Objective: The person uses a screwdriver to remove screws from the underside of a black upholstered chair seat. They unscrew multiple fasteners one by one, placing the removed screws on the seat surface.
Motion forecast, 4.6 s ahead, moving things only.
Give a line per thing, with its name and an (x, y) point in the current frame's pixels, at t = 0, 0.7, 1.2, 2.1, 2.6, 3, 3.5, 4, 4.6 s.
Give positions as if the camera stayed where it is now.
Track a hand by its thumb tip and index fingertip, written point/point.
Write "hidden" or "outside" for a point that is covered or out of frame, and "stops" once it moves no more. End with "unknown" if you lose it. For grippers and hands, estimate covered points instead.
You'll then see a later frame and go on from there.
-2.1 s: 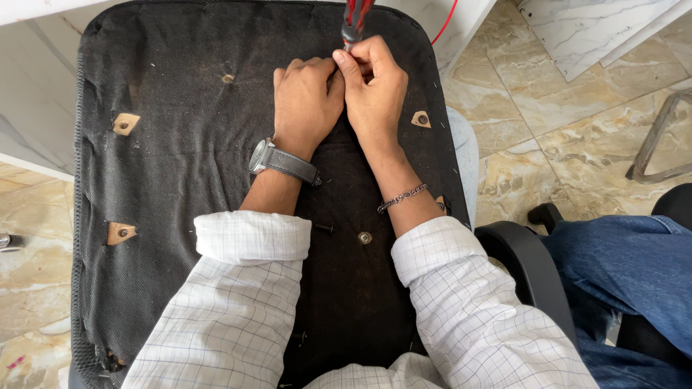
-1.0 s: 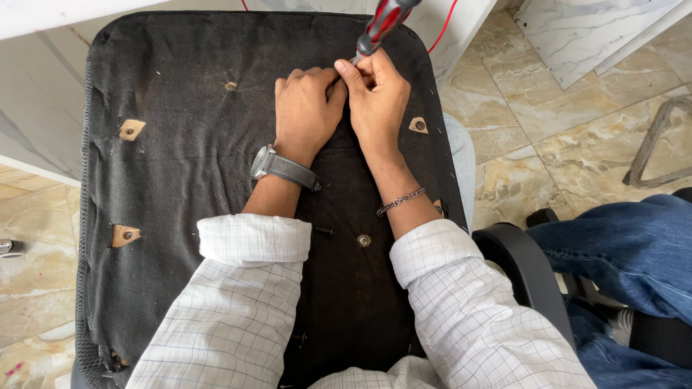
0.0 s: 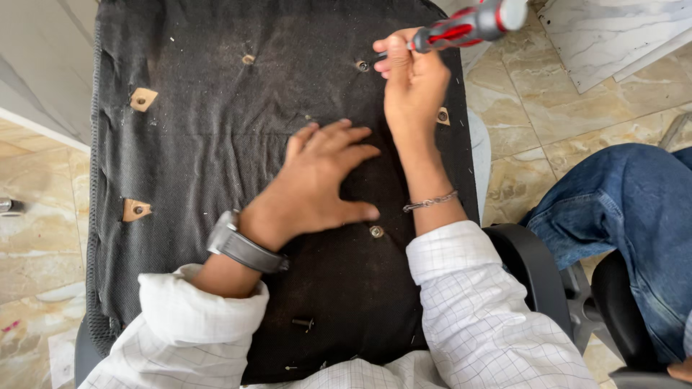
red and grey screwdriver: (446, 35) (421, 53) (450, 134) (458, 163) (449, 151) (412, 138) (208, 26) (211, 53) (186, 46)
black upholstered chair seat: (290, 162) (290, 162) (290, 162) (313, 167) stops
small black screw: (335, 208) (312, 207) (290, 224) (245, 199) (220, 184) (180, 101) (179, 117) (182, 108) (174, 110)
left hand: (369, 215)/(373, 150) (337, 221)/(323, 171) (300, 229)/(294, 217) (153, 198)/(148, 199) (237, 195)/(229, 186) (191, 105)/(189, 94) (182, 124)/(173, 117) (188, 111)/(165, 123) (173, 119)/(164, 108)
right hand: (396, 37)/(388, 41) (389, 78)/(395, 96) (386, 176)/(392, 174) (412, 206)/(412, 208) (405, 203)/(404, 206) (357, 196)/(355, 200) (169, 76)/(173, 78) (159, 92)/(164, 95) (145, 89)/(150, 91)

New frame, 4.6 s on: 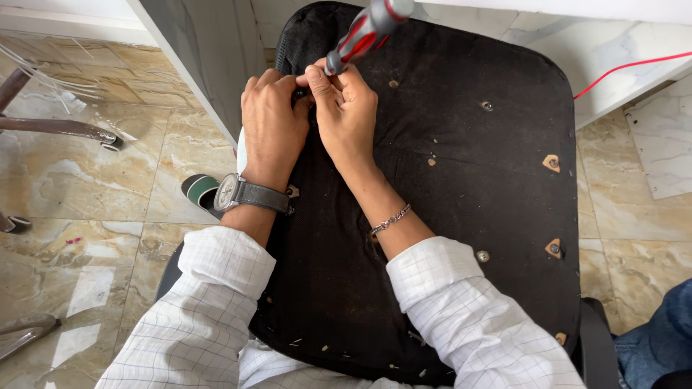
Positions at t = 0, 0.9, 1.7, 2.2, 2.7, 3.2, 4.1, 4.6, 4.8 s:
red and grey screwdriver: (355, 42) (335, 57) (340, 58) (339, 44) (344, 37) (347, 28) (313, 31) (326, 25) (338, 26)
small black screw: (299, 93) (289, 92) (284, 94) (288, 94) stops
right hand: (310, 68)/(307, 71) (303, 76)/(304, 78) (302, 75)/(302, 73) (305, 70)/(305, 74) (307, 68)/(305, 66) (307, 70)/(303, 68) (293, 74)/(306, 85) (302, 72)/(304, 76) (304, 69)/(307, 74)

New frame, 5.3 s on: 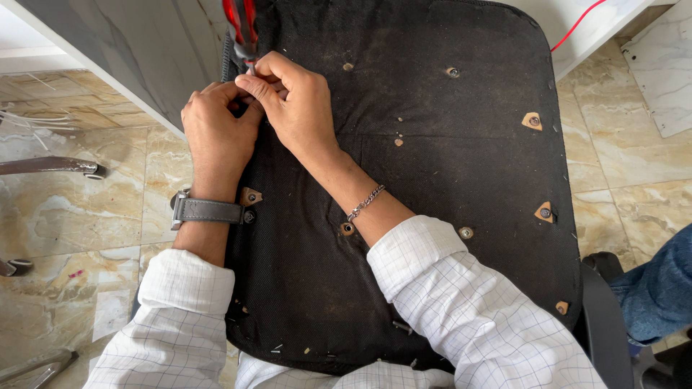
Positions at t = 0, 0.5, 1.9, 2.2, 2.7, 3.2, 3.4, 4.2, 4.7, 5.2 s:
red and grey screwdriver: (242, 29) (242, 27) (268, 22) (243, 27) (226, 32) (246, 27) (248, 18) (254, 31) (250, 33) (247, 39)
right hand: (238, 78)/(249, 82) (249, 77)/(240, 66) (255, 79)/(261, 81) (248, 77)/(252, 77) (246, 79)/(248, 78) (246, 79)/(256, 82) (250, 78)/(249, 73) (249, 82)/(249, 78) stops

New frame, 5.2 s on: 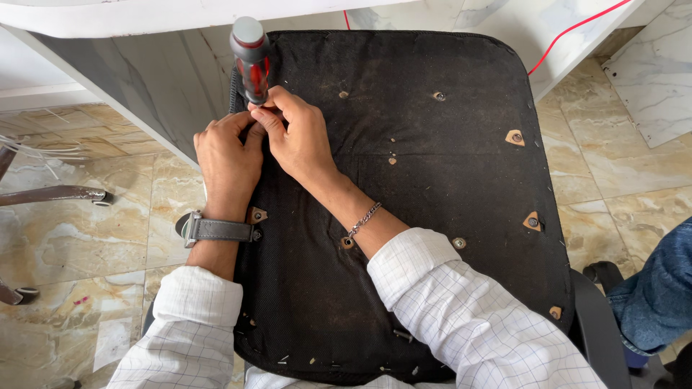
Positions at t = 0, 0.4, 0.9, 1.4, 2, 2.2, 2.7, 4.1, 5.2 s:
red and grey screwdriver: (253, 71) (250, 66) (252, 63) (253, 78) (266, 70) (263, 73) (256, 68) (272, 54) (261, 68)

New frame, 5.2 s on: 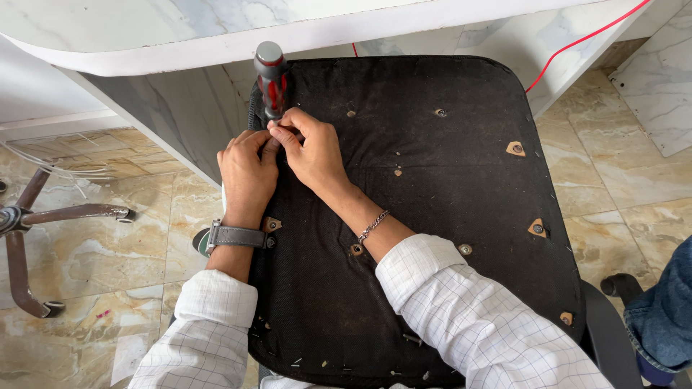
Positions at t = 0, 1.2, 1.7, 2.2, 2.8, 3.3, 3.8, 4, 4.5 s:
red and grey screwdriver: (272, 89) (285, 88) (277, 90) (277, 87) (276, 89) (266, 92) (251, 88) (264, 85) (236, 101)
right hand: (269, 127)/(276, 131) (274, 125)/(273, 118) (273, 125)/(272, 121) (271, 124)/(274, 121) (267, 125)/(276, 126) (266, 125)/(271, 123) (266, 126)/(263, 120) (267, 125)/(266, 122) (260, 133)/(260, 127)

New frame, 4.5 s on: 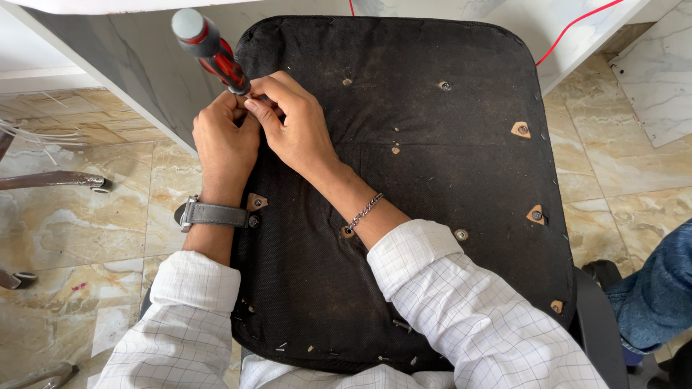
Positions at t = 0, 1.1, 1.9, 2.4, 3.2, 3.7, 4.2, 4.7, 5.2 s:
red and grey screwdriver: (220, 63) (269, 51) (257, 57) (253, 62) (259, 54) (254, 59) (264, 53) (289, 48) (254, 44)
right hand: (247, 101)/(247, 94) (259, 95)/(258, 91) (255, 93)/(259, 90) (254, 96)/(254, 90) (250, 96)/(253, 90) (248, 98)/(261, 96) (251, 94)/(252, 87) (257, 92)/(261, 84) (258, 95)/(252, 90)

